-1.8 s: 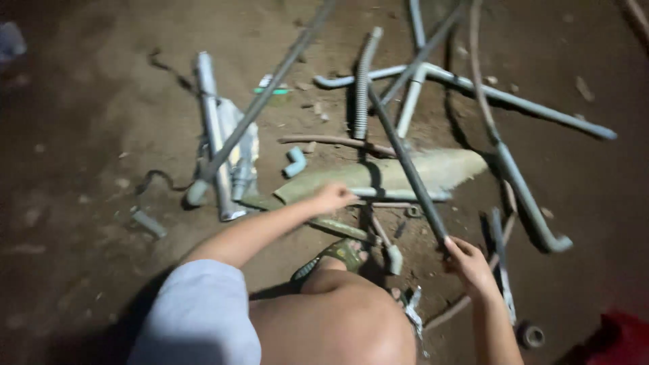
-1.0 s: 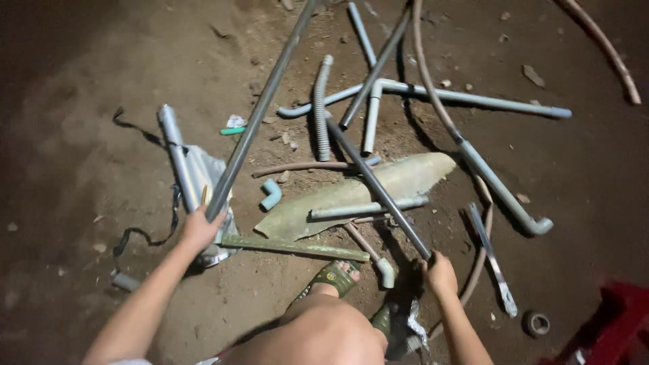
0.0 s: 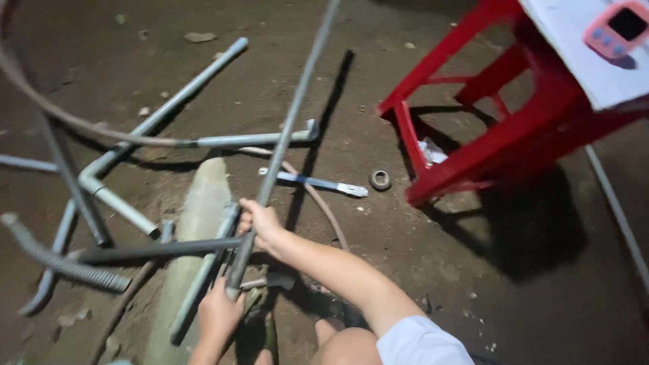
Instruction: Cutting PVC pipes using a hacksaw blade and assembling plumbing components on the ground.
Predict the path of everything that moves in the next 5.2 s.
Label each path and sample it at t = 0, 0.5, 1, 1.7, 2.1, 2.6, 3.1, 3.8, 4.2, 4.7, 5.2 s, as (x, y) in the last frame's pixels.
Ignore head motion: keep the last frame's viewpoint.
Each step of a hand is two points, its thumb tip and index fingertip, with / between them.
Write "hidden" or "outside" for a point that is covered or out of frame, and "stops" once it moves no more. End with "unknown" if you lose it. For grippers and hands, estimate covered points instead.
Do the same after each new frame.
long gray PVC pipe with end elbow: (299, 96) (283, 99) (308, 98) (326, 101) (289, 91) (183, 194) (91, 242) (251, 64) (264, 71) (307, 73) (316, 79)
left hand: (242, 297)/(228, 282) (271, 296)/(254, 276) (291, 256)/(290, 253) (275, 204)/(268, 205) (266, 194)/(270, 179) (203, 194)/(216, 170) (201, 187)/(201, 188) (268, 92)/(255, 85) (284, 77)/(254, 51) (251, 180)/(249, 180) (260, 165)/(252, 137)
right hand: (245, 202)/(248, 210) (255, 191)/(264, 199) (302, 171)/(299, 182) (344, 193)/(340, 193) (341, 213)/(344, 212) (385, 236)/(374, 222) (270, 273)/(261, 235) (234, 238)/(240, 222) (312, 255)/(313, 231) (325, 192)/(330, 193) (327, 187)/(329, 184)

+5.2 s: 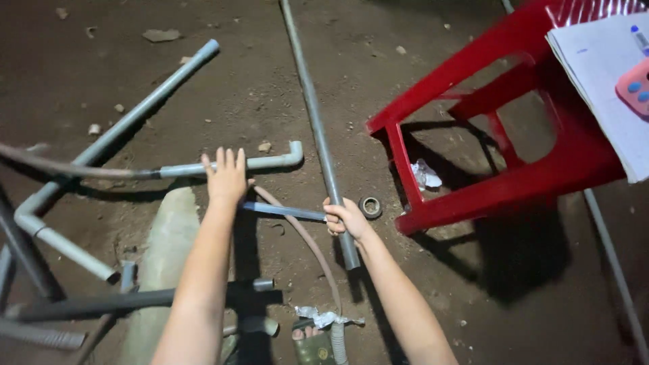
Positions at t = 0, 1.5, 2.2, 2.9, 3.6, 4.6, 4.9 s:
long gray PVC pipe with end elbow: (308, 91) (298, 130) (303, 132) (318, 128) (259, 144) (291, 148) (296, 159)
light blue elbow pipe with attached brown hose: (167, 171) (130, 283) (127, 287) (118, 297) (141, 297) (150, 299) (153, 293)
left hand: (250, 181)/(240, 150) (303, 320)/(277, 301) (305, 318)/(276, 304) (306, 318)/(277, 304) (313, 348)/(283, 329) (320, 346)/(295, 325) (316, 342)/(294, 324)
right hand: (325, 209)/(326, 205) (286, 204)/(287, 199) (289, 211)/(290, 202) (298, 207)/(299, 204) (274, 243)/(277, 233) (297, 236)/(306, 239) (297, 240)/(306, 241)

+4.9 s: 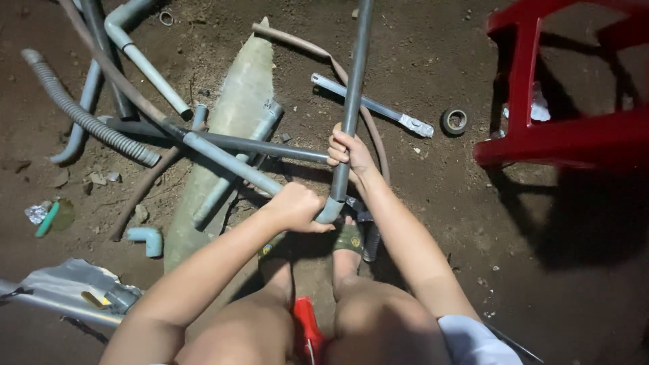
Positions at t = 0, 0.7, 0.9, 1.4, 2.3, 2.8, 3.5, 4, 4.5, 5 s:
long gray PVC pipe with end elbow: (362, 35) (380, 31) (383, 30) (384, 29) (407, 29) (410, 39) (417, 45) (414, 50) stops
light blue elbow pipe with attached brown hose: (189, 138) (171, 131) (171, 133) (173, 134) (186, 136) (184, 134) (182, 131) (184, 131) (186, 135) (169, 131)
left hand: (327, 232)/(310, 211) (321, 212)/(295, 198) (320, 213)/(294, 199) (314, 218)/(296, 201) (314, 223)/(302, 198) (300, 217)/(296, 187) (303, 214)/(294, 184) (311, 222)/(294, 192) (313, 222)/(308, 192) (308, 231)/(292, 206)
right hand: (336, 132)/(344, 136) (330, 116)/(341, 120) (330, 117)/(342, 122) (329, 124)/(334, 133) (341, 132)/(346, 139) (344, 131)/(353, 140) (358, 126)/(366, 134) (361, 134)/(360, 142) (348, 135)/(353, 147) (340, 145)/(350, 155)

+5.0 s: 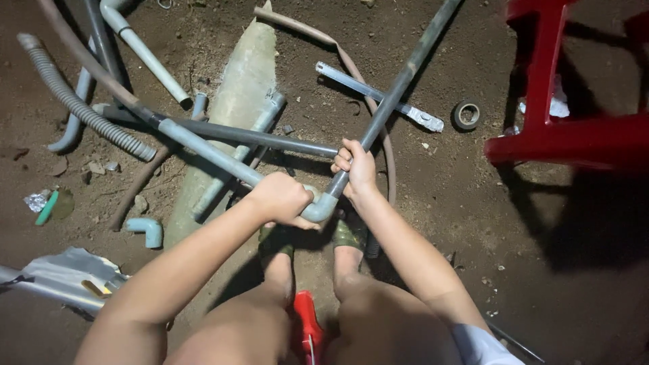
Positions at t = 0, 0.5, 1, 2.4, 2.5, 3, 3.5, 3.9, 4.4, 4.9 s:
long gray PVC pipe with end elbow: (429, 36) (427, 28) (424, 25) (420, 37) (419, 36) (415, 21) (398, 16) (409, 14) (434, 27) outside
light blue elbow pipe with attached brown hose: (164, 126) (162, 110) (159, 111) (158, 101) (147, 85) (132, 89) (136, 112) (148, 119) (167, 124) (20, 54)
left hand: (310, 231)/(294, 204) (300, 227)/(282, 198) (300, 228)/(281, 196) (306, 222)/(288, 194) (294, 217)/(275, 189) (289, 218)/(268, 191) (293, 218)/(275, 195) (294, 225)/(281, 200) (292, 226)/(296, 201) (185, 159)/(190, 153)
right hand: (346, 140)/(357, 151) (337, 136)/(349, 145) (335, 137)/(346, 148) (350, 103)/(360, 118) (343, 102)/(354, 117) (334, 99)/(345, 114) (328, 98)/(338, 109) (332, 109)/(338, 118) (355, 114)/(358, 124) (359, 111)/(359, 108)

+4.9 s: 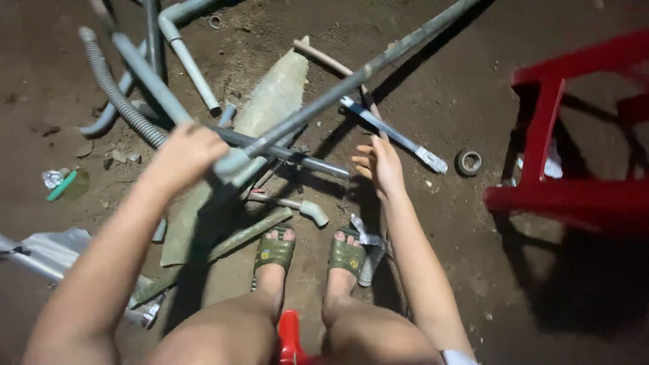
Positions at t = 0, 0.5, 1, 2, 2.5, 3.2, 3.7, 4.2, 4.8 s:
long gray PVC pipe with end elbow: (401, 47) (315, 14) (281, 12) (335, 18) stops
shorter dark gray straight pipe: (243, 141) (243, 141) (243, 141) (243, 141) (243, 141) (243, 141) (243, 141) (243, 141) (253, 160)
light blue elbow pipe with attached brown hose: (122, 43) outside (129, 4) (169, 45) stops
black tape roll: (469, 162) (469, 162) (469, 162) (469, 162) (469, 162) (469, 162) (470, 157) (393, 197) (423, 199)
left hand: (214, 157)/(221, 152) (143, 71)/(146, 62) (171, 59)/(167, 46) (220, 174)/(211, 161) (229, 183)/(220, 176) (216, 189)/(207, 174) (214, 191)/(203, 178) (224, 185)/(213, 159) (258, 163)/(257, 152)
right hand: (376, 140)/(375, 138) (391, 166)/(398, 158) (426, 176)/(432, 159) outside/(330, 309) unknown

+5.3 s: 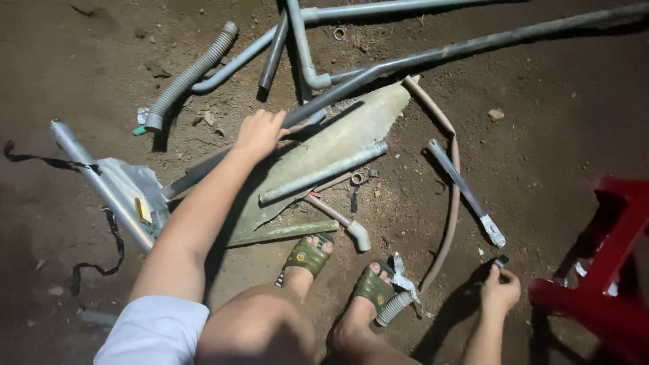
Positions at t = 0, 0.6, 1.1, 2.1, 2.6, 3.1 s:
shorter dark gray straight pipe: (276, 128) (243, 144) (239, 136) stops
black tape roll: (500, 264) (524, 265) stops
hacksaw blade with wrapped handle: (467, 193) (467, 193) (467, 193) (454, 162) (390, 110) (399, 123)
short pale blue straight pipe: (323, 173) (323, 173) (338, 159) (317, 151) stops
left hand: (288, 130)/(279, 118) (273, 138)/(264, 120) (349, 167)/(354, 143) (343, 148)/(341, 128) (340, 146)/(341, 125) (340, 149)/(336, 125)
right hand: (495, 267)/(501, 274) (480, 249)/(504, 239) (490, 228)/(503, 221) (470, 220)/(476, 214) (403, 170)/(401, 166) (410, 165)/(407, 154)

